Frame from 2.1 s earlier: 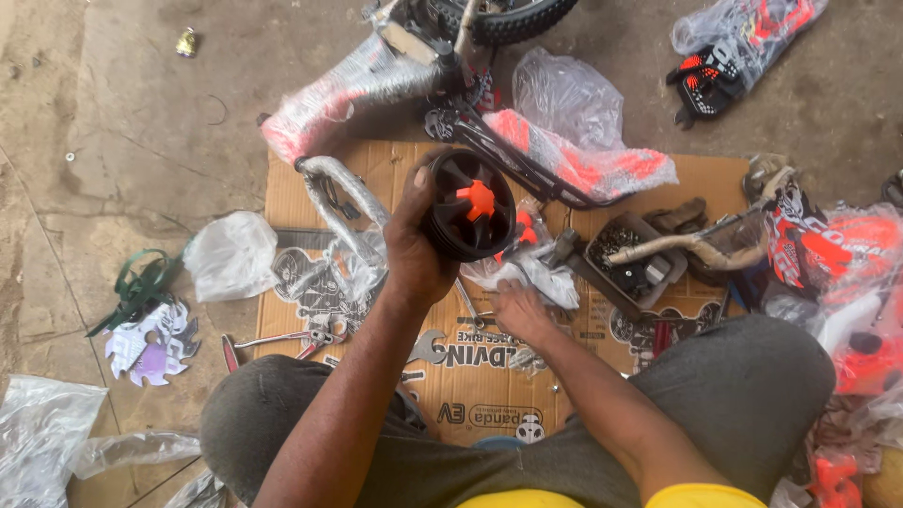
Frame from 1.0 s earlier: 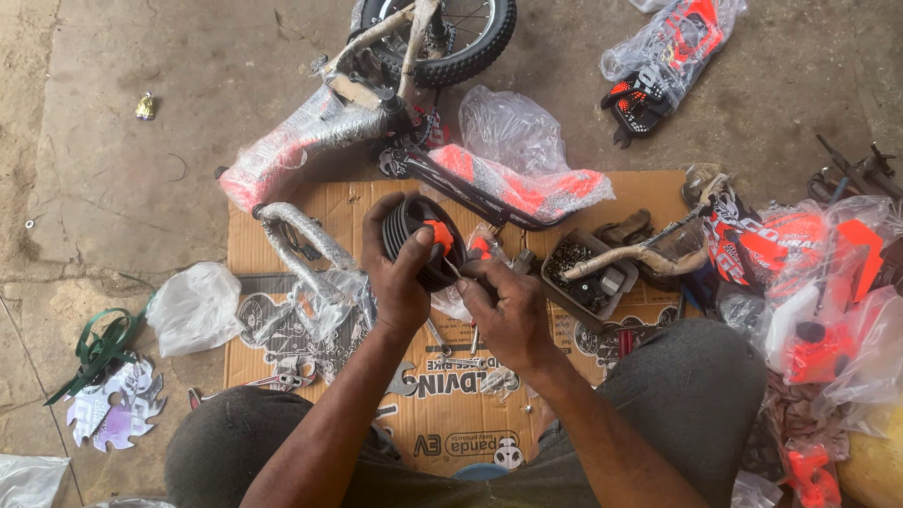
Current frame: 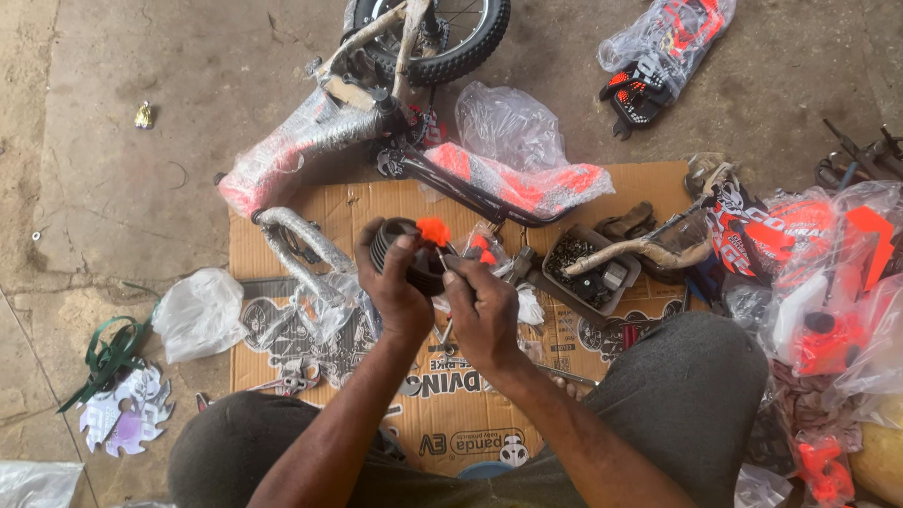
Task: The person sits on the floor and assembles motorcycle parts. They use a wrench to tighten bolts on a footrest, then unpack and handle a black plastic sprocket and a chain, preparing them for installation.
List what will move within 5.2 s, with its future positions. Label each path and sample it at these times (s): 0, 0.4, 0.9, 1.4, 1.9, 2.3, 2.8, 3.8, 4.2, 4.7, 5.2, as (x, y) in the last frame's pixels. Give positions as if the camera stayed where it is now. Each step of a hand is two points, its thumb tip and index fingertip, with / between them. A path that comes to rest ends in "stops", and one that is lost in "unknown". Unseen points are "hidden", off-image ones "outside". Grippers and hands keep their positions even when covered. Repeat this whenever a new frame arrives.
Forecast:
black plastic training wheel: (409, 255) (424, 259) (416, 307) (409, 349) stops
black plastic training wheel: hidden hidden (426, 268) (414, 267) (418, 266) (420, 262) (452, 256) (438, 248) (438, 244) (438, 248) (429, 245)
orange star-shaped hub cap: (433, 230) (487, 221) stops
orange star-shaped hub cap: hidden hidden (423, 266) (423, 261) hidden hidden hidden (447, 241) (445, 241) (448, 247) (478, 246)
red-handled screwdriver: (446, 265) (498, 218) hidden hidden hidden hidden (516, 286) (496, 266) (472, 263) (463, 272) (455, 255)
clear plastic bag with red print: hidden hidden (406, 275) (399, 268) (399, 266) (393, 262) hidden hidden hidden hidden hidden
left hand: (405, 241)/(382, 213) (447, 248)/(415, 221) (469, 337)/(438, 297) (435, 312)/(417, 277) (416, 312)/(409, 288) (408, 284)/(393, 258) (386, 209)/(450, 211) (415, 234)/(417, 202) (425, 238)/(418, 201) (428, 245)/(422, 202) (409, 236)/(413, 201)
right hand: (450, 276)/(442, 261) (500, 236)/(494, 228) (451, 281)/(467, 282) (449, 256)/(457, 264) (439, 281)/(437, 251) (425, 266)/(448, 266) (506, 240)/(476, 263) (479, 278)/(482, 251) (474, 269)/(476, 257) (468, 274)/(472, 271) (458, 265)/(459, 255)

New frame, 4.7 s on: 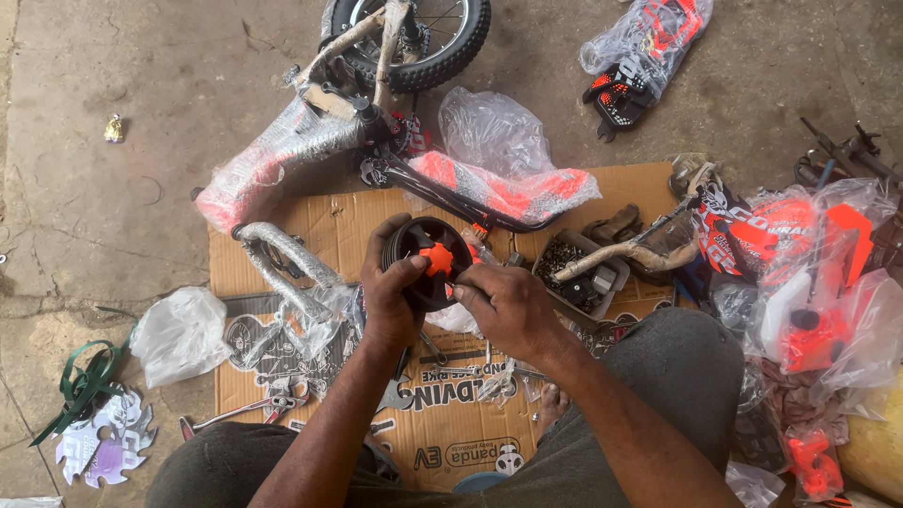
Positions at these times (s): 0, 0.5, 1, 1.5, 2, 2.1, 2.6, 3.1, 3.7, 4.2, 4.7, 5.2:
black plastic training wheel: (426, 264) (417, 261) (423, 257) (445, 298) (484, 366) stops
orange star-shaped hub cap: (436, 258) (467, 254) stops
red-handled screwdriver: (453, 288) (444, 271) (500, 231) hidden hidden hidden hidden hidden hidden hidden hidden hidden
clear plastic bag with red print: hidden hidden hidden (404, 310) (404, 310) (400, 316) (388, 263) (417, 278) (442, 286) (453, 298) (416, 272) (351, 317)
left hand: (415, 263)/(408, 217) (396, 255)/(399, 216) (409, 253)/(405, 205) (414, 248)/(385, 213) (405, 249)/(389, 227) (403, 257)/(387, 233) (385, 266)/(377, 284) (415, 258)/(410, 253) (434, 273)/(435, 267) (432, 267)/(428, 266) (409, 249)/(400, 267) (289, 215)/(299, 223)
right hand: (458, 290)/(462, 286) (447, 282)/(447, 271) (493, 240)/(494, 229) (460, 291)/(456, 272) (413, 295)/(438, 299) (403, 296)/(416, 299) (372, 325)/(385, 323) (430, 301)/(434, 280) (449, 262)/(461, 266) (474, 245)/(480, 249) (414, 304)/(417, 276) (378, 352)/(401, 349)

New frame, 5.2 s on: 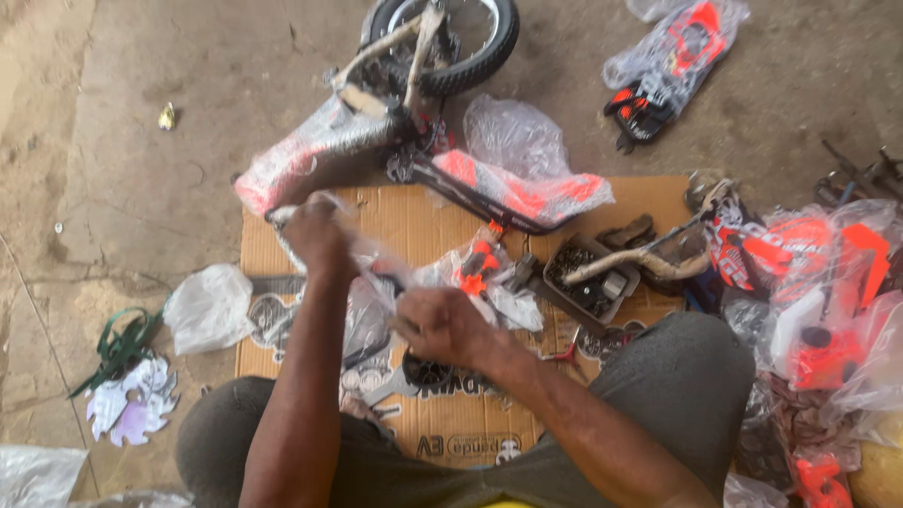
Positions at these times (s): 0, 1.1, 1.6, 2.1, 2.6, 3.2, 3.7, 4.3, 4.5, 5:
clear plastic bag with red print: (370, 289) (429, 271) (460, 249) (424, 279) (415, 272) (419, 275) (419, 253) (422, 251) (430, 250) (461, 237)
bent black metal bracket: hidden (413, 342) (407, 328) (402, 319) (407, 314) (413, 309) stops
left hand: (320, 195)/(329, 204) (400, 222)/(412, 230) (437, 264)/(411, 202) (397, 294)/(392, 292) (407, 266)/(400, 263) (393, 237)/(374, 228) (393, 225)/(383, 232) (396, 224)/(385, 247) (397, 220)/(391, 246) (386, 222)/(357, 175)
right hand: (392, 323)/(413, 322) (428, 297)/(424, 272) (452, 226)/(442, 249) (454, 226)/(446, 241) (425, 344)/(448, 337) (456, 286)/(462, 296) (471, 250)/(475, 265) (441, 258)/(453, 182) (453, 233)/(466, 186) (505, 188)/(482, 202)

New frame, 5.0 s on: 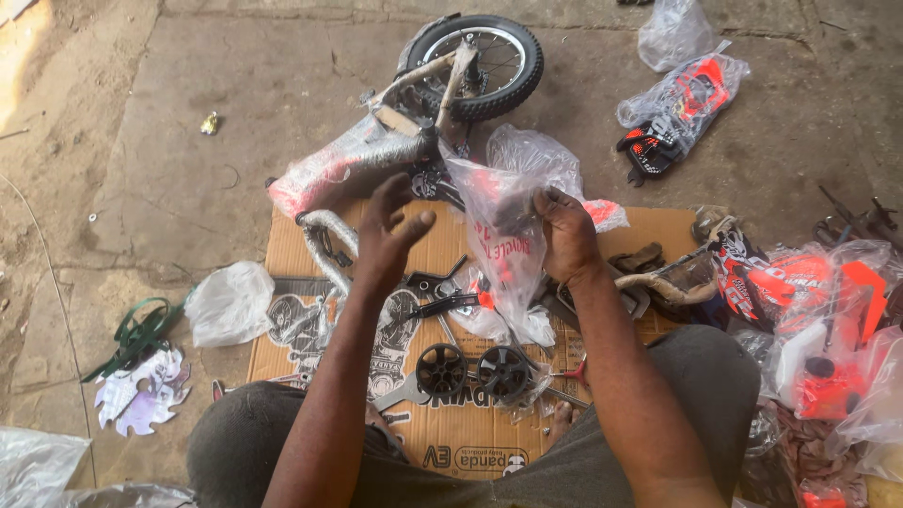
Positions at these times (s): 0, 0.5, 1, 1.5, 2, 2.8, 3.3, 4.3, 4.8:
clear plastic bag with red print: (501, 233) (509, 242) (483, 183) (478, 182) (499, 150) (491, 151) (441, 183) (384, 198) (431, 194)
left hand: (432, 215)/(404, 175) (464, 238)/(466, 229) (435, 218)/(415, 238) (435, 232)/(437, 229) (486, 198)/(474, 189) (470, 216)/(443, 189) (422, 220)/(420, 207) (400, 211)/(402, 209) (443, 230)/(439, 229)
right hand: (542, 193)/(518, 205) (582, 178)/(548, 190) (513, 210)/(516, 211) (497, 214)/(500, 193) (501, 195)/(491, 202) (489, 199)/(484, 199) (435, 251)/(434, 223) (459, 217)/(460, 200) (441, 234)/(436, 231)

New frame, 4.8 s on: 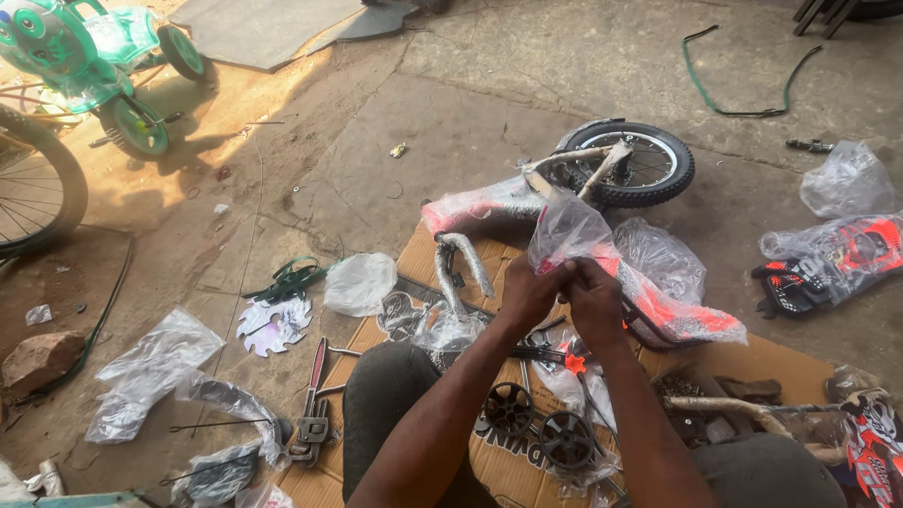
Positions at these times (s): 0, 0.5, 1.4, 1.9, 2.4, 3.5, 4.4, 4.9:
clear plastic bag with red print: (569, 236) (545, 249) (570, 246) (547, 251) (538, 256) (277, 177) (292, 303) (292, 303)
bent black metal bracket: (538, 353) (538, 353) (538, 353) (538, 353) (538, 353) (538, 353) (527, 357) (523, 382)
left hand: (571, 264)/(566, 265) (561, 290)/(553, 289) (553, 268)/(538, 242) (528, 264)/(529, 247) (546, 269)/(516, 228) (322, 217)/(310, 206) (529, 271)/(521, 265) (546, 278)/(538, 271)
right hand: (564, 271)/(559, 269) (556, 269)/(560, 247) (567, 257)/(572, 243) (539, 265)/(564, 225) (547, 274)/(541, 253) (575, 253)/(577, 237) (565, 352)/(558, 339) (546, 375)/(543, 367)

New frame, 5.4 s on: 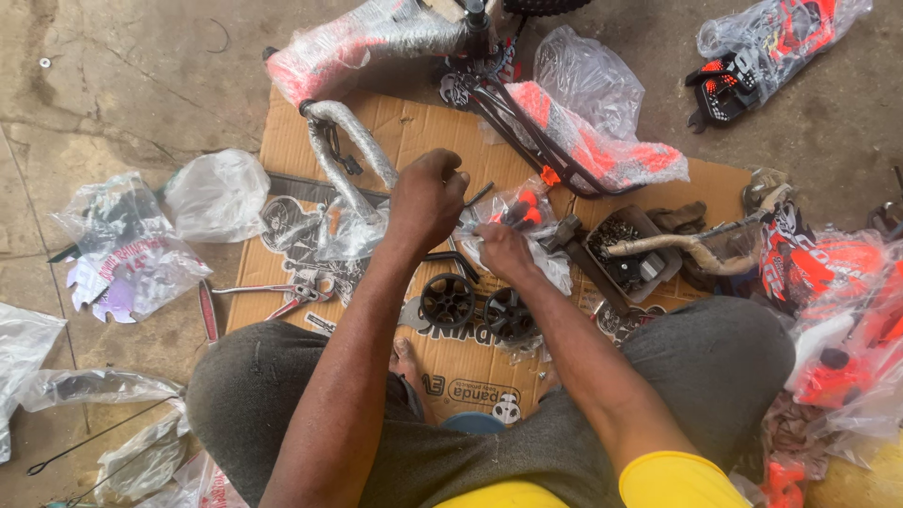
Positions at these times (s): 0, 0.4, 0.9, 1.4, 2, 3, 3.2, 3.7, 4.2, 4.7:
small packet of metal hardware: (470, 233) (459, 229) (484, 166) (533, 187) (549, 192) (548, 194) (542, 199) (530, 201) (513, 222) hidden
left hand: (461, 174)/(453, 164) (439, 175)/(430, 161) (477, 175)/(457, 166) (520, 183)/(530, 185) (547, 188)/(548, 195) (531, 203)/(533, 179) (528, 205)/(536, 173) (518, 185)/(509, 184) (457, 162)/(477, 117) (477, 159)/(461, 118)
right hand: (482, 243)/(472, 230) (456, 230)/(455, 228) (485, 177)/(488, 166) (541, 199)/(536, 180) (569, 195)/(560, 187) (604, 157)/(549, 180) (582, 160)/(532, 186) (576, 162)/(526, 190) (509, 192)/(505, 195) (475, 276)/(475, 275)

